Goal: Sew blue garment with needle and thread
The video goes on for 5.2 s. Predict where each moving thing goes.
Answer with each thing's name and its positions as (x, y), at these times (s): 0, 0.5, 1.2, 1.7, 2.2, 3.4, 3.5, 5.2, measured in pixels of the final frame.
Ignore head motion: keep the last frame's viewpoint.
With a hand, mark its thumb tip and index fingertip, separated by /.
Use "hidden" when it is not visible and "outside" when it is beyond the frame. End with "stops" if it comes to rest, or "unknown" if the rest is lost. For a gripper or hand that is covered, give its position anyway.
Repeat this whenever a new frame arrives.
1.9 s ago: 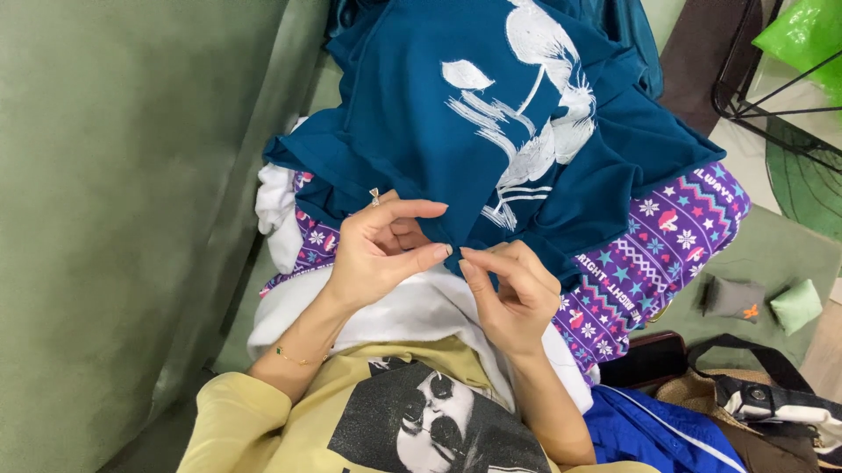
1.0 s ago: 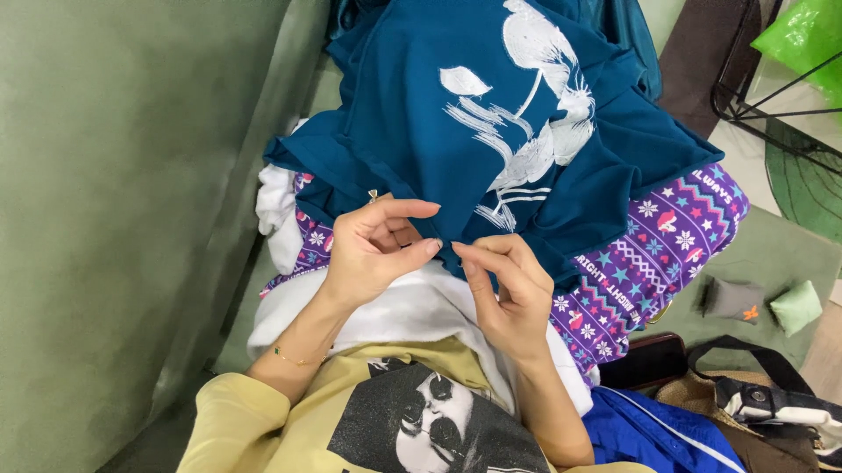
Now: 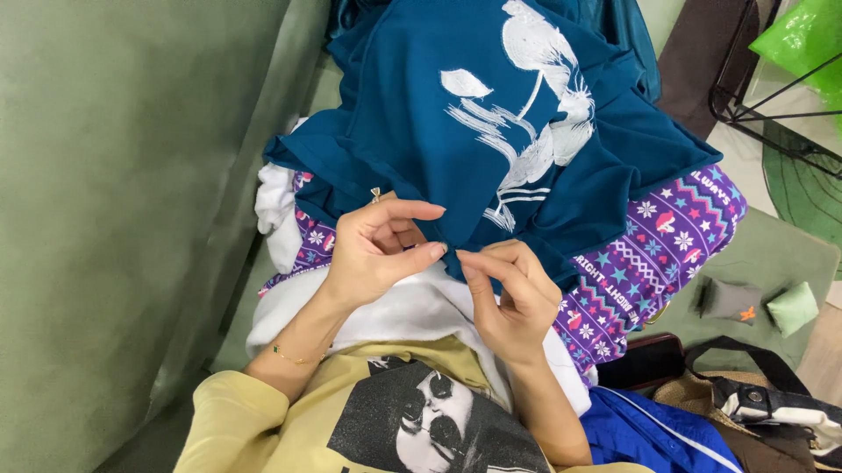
sewing needle with thread: (453, 250) (452, 254) (454, 246) (452, 250) (452, 245) (471, 219) (480, 212) hidden
left hand: (441, 251)/(437, 210) (442, 256)/(439, 213) (431, 241)/(428, 212) (437, 248)/(436, 210) (441, 248)/(436, 215) (458, 236)/(467, 209) (465, 244)/(472, 206) (450, 235)/(435, 244)
right hand: (469, 258)/(461, 256) (468, 256)/(462, 259) (468, 254)/(463, 255) (468, 255)/(462, 255) (464, 252)/(461, 251) (468, 219)/(472, 216) (476, 214)/(483, 219) unknown

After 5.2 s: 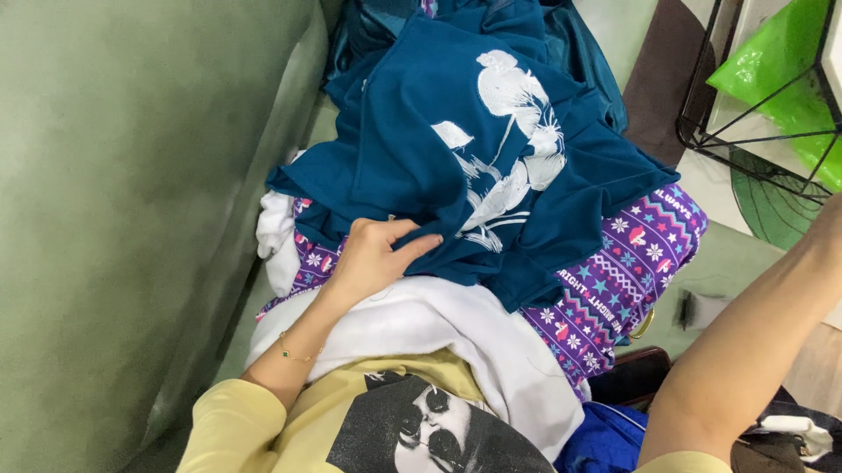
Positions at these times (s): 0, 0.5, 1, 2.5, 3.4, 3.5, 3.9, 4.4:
teal garment with white flower embroidery: (463, 155) (463, 143) (496, 143) (477, 125) stops
left hand: (437, 240)/(424, 249) (467, 226)/(487, 227) (421, 61)/(461, 74) (449, 226)/(449, 195) (450, 232)/(450, 194) (449, 234)/(448, 197) (448, 237)/(449, 196) (441, 220)/(440, 186)

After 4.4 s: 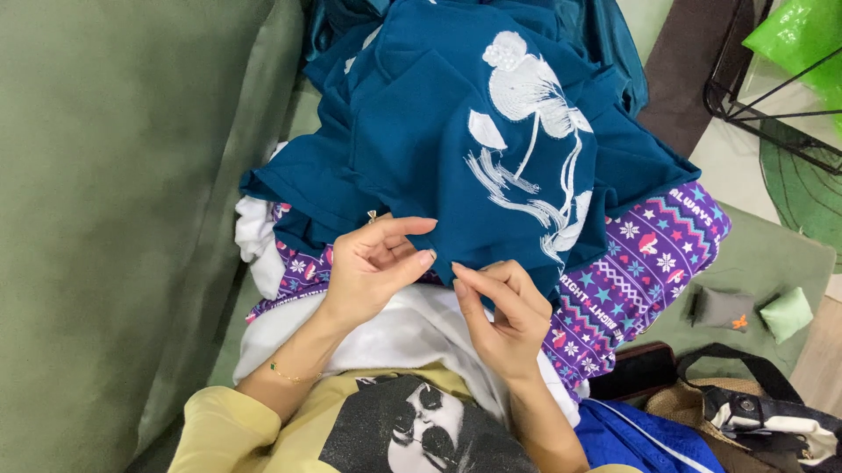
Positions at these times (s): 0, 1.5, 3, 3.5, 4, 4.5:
sewing needle with thread: (450, 263) (443, 271) (440, 267) (439, 271) (440, 274) (442, 278)
left hand: (430, 258)/(429, 219) (432, 271)/(429, 229) (428, 266)/(426, 227) (428, 272)/(427, 231) (431, 277)/(428, 238) (428, 277)/(426, 225)

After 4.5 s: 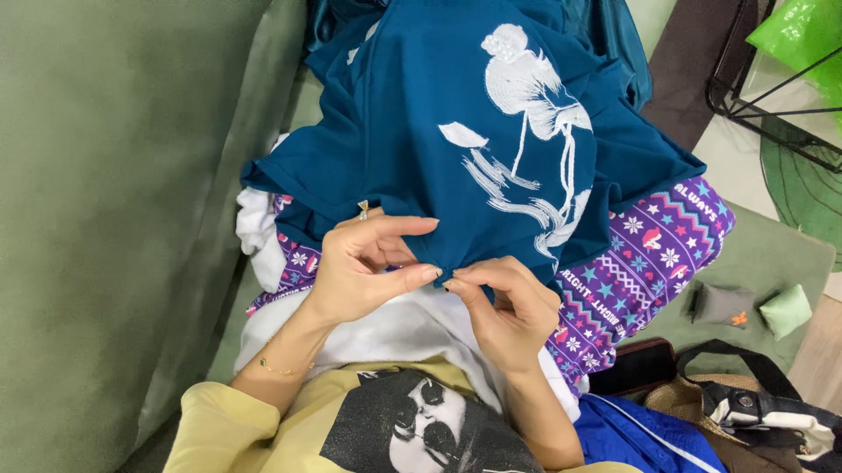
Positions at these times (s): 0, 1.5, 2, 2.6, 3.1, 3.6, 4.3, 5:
sewing needle with thread: (446, 276) (440, 264) (442, 264) (443, 268) (440, 266) (450, 262) (468, 224) hidden
left hand: (431, 275)/(430, 221) (422, 251)/(408, 222) (425, 260)/(415, 217) (428, 271)/(420, 226) (428, 268)/(419, 230) (444, 270)/(440, 225) (456, 249)/(466, 218) (425, 220)/(445, 201)
right hand: (451, 275)/(459, 274) (452, 274)/(448, 270) (462, 269)/(453, 270) (459, 273)/(453, 276) (448, 273)/(448, 273) (453, 257)/(472, 273) (475, 213)/(483, 219) (576, 142)/(581, 145)

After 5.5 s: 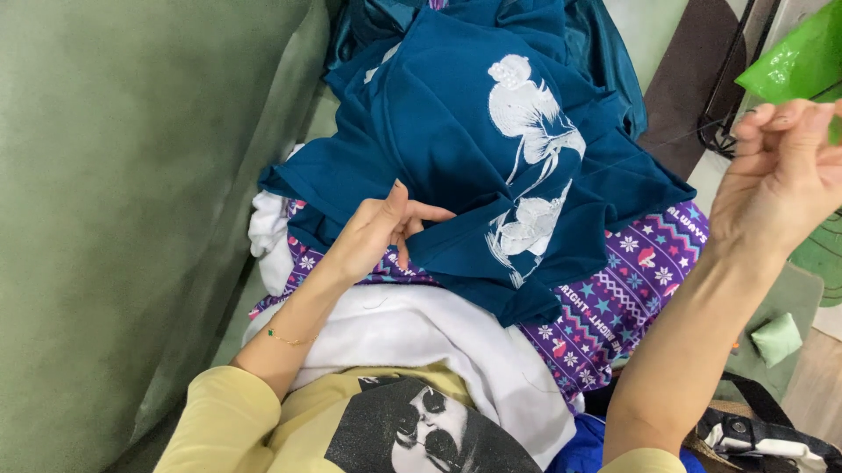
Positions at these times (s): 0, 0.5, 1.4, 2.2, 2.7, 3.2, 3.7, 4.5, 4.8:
sewing needle with thread: hidden hidden hidden hidden hidden (428, 240) (430, 245) (432, 254) (435, 257)
left hand: (401, 190)/(448, 215) (411, 200)/(442, 220) (469, 217)/(453, 263) (404, 151)/(384, 127) (417, 232)/(414, 196) (415, 242)/(410, 203) (421, 250)/(416, 213) (425, 260)/(420, 220) (428, 260)/(424, 211)
right hand: (820, 108)/(818, 112) outside (536, 289)/(545, 297) (504, 262)/(501, 270) (482, 259)/(482, 261) (441, 258)/(439, 246) (447, 259)/(438, 249) (437, 266)/(439, 258) (438, 264)/(441, 258)

